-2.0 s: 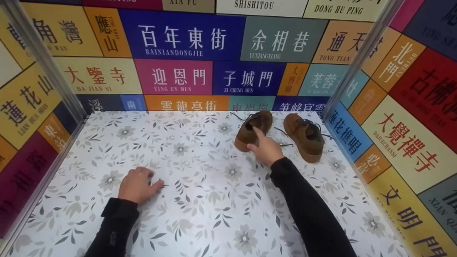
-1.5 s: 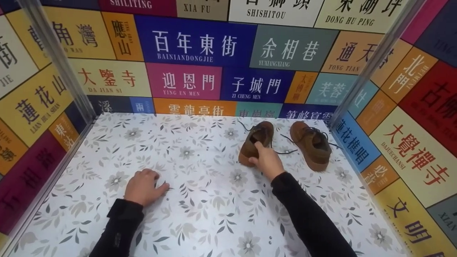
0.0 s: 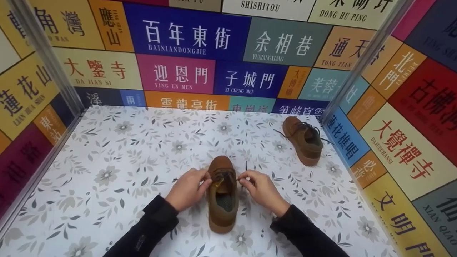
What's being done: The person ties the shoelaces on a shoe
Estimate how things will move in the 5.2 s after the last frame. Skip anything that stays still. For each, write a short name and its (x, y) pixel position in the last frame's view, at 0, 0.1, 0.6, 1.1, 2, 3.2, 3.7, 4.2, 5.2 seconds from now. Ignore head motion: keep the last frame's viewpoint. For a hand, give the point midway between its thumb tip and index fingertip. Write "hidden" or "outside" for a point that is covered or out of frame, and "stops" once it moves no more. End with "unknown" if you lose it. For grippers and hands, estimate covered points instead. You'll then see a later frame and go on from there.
left hand: (215, 178) (214, 180) (208, 175) (225, 158) (235, 162) (232, 165) stops
right hand: (243, 177) (245, 178) (251, 176) (246, 160) (237, 159) (250, 167) (239, 178) stops

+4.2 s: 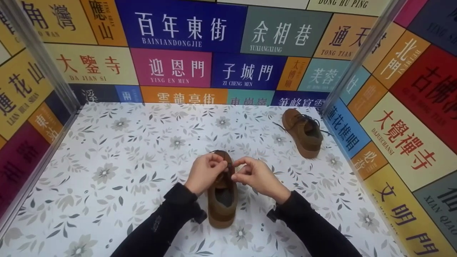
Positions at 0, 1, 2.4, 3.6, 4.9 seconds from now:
left hand: (230, 160) (229, 160) (229, 158) (207, 155) (218, 172)
right hand: (237, 169) (236, 171) (237, 166) (272, 157) (235, 166)

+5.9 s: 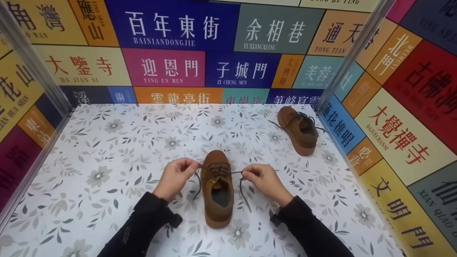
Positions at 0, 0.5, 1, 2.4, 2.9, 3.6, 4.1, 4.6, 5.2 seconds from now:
left hand: (204, 163) (226, 157) (228, 159) (213, 154) (203, 155) (226, 165) stops
right hand: (246, 171) (241, 159) (237, 154) (229, 158) (229, 155) (229, 155) (230, 166) (236, 172) (228, 160)

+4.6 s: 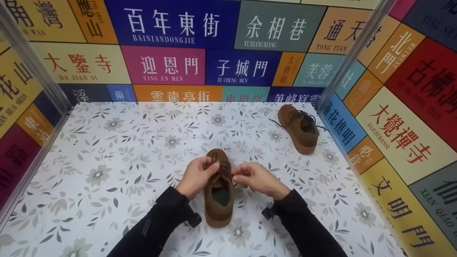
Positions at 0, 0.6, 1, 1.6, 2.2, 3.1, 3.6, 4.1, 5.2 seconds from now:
left hand: (224, 161) (224, 163) (223, 161) (221, 161) (223, 162) (211, 163) (204, 164) (205, 162) (201, 173)
right hand: (236, 171) (229, 159) (228, 164) (227, 163) (224, 162) (235, 162) (239, 166) (243, 163) (249, 173)

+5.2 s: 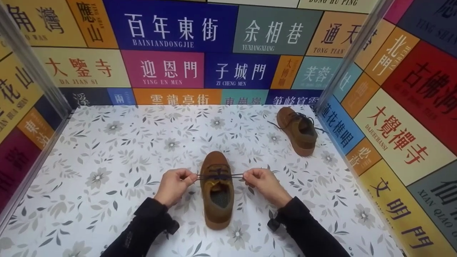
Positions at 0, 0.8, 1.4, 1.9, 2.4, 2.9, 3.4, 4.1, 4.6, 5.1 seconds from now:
brown lace-up shoe: (217, 190) (217, 190) (217, 191) (220, 190) (218, 190) (218, 190) (217, 190) (217, 190) (219, 189) (212, 177)
left hand: (200, 176) (203, 172) (207, 170) (211, 169) (210, 168) (211, 164) (210, 165) (210, 166) (226, 184) (216, 198)
right hand: (248, 175) (236, 173) (232, 171) (241, 169) (245, 170) (238, 166) (239, 167) (242, 169) (247, 172) (248, 177)

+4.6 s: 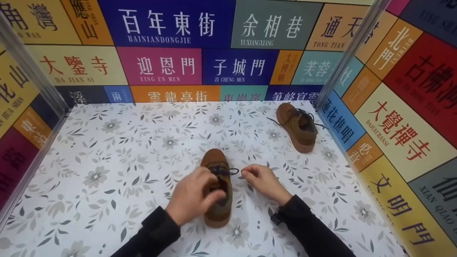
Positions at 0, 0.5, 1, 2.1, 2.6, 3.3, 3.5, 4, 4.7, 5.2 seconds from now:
brown lace-up shoe: (216, 188) (209, 175) (132, 126) (128, 132) stops
brown lace-up shoe: (297, 127) (297, 127) (297, 127) (297, 127) (261, 140) (217, 191) stops
left hand: (224, 182) (215, 197) (142, 138) (191, 178) (197, 182) (210, 175) (210, 178) (200, 179) (201, 170) (214, 162)
right hand: (246, 170) (247, 175) (249, 176) (314, 133) (275, 147) (224, 206) (235, 172) (245, 175) (254, 172) (255, 167)

